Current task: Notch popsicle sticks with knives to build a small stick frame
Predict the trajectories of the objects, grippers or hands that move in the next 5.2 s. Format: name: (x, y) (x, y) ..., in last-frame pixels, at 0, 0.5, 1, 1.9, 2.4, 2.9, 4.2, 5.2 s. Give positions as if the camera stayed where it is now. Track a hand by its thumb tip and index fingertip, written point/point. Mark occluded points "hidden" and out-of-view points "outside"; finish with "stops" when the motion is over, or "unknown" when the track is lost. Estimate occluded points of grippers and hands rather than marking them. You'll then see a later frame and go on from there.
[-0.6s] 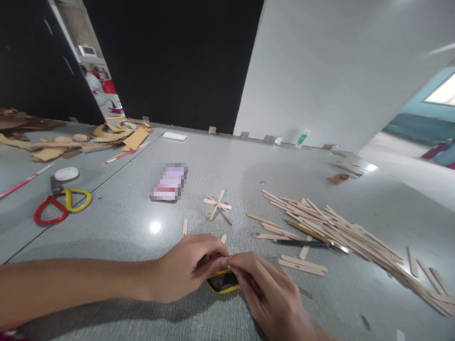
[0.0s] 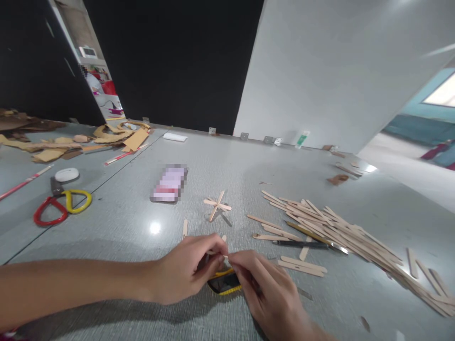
wooden popsicle stick: (226, 259) (226, 259) (226, 261) (225, 262) (226, 262) (228, 261) (229, 265) (229, 273)
left hand: (240, 247)/(240, 252) (242, 249)/(236, 254) (240, 251)/(238, 255) (240, 252)/(239, 255) (242, 250)/(238, 254) (238, 246)/(243, 248) (238, 248)/(246, 251) (236, 258)/(243, 255)

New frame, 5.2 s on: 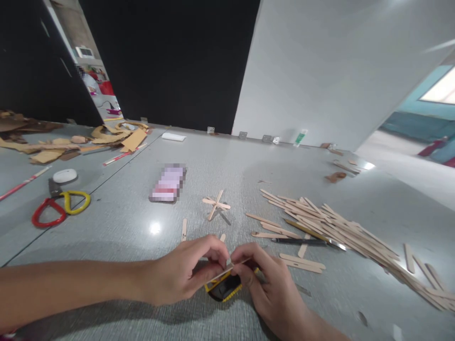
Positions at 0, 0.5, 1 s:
left hand: (235, 256)/(243, 253) (235, 258)/(241, 258) (237, 263)/(235, 260)

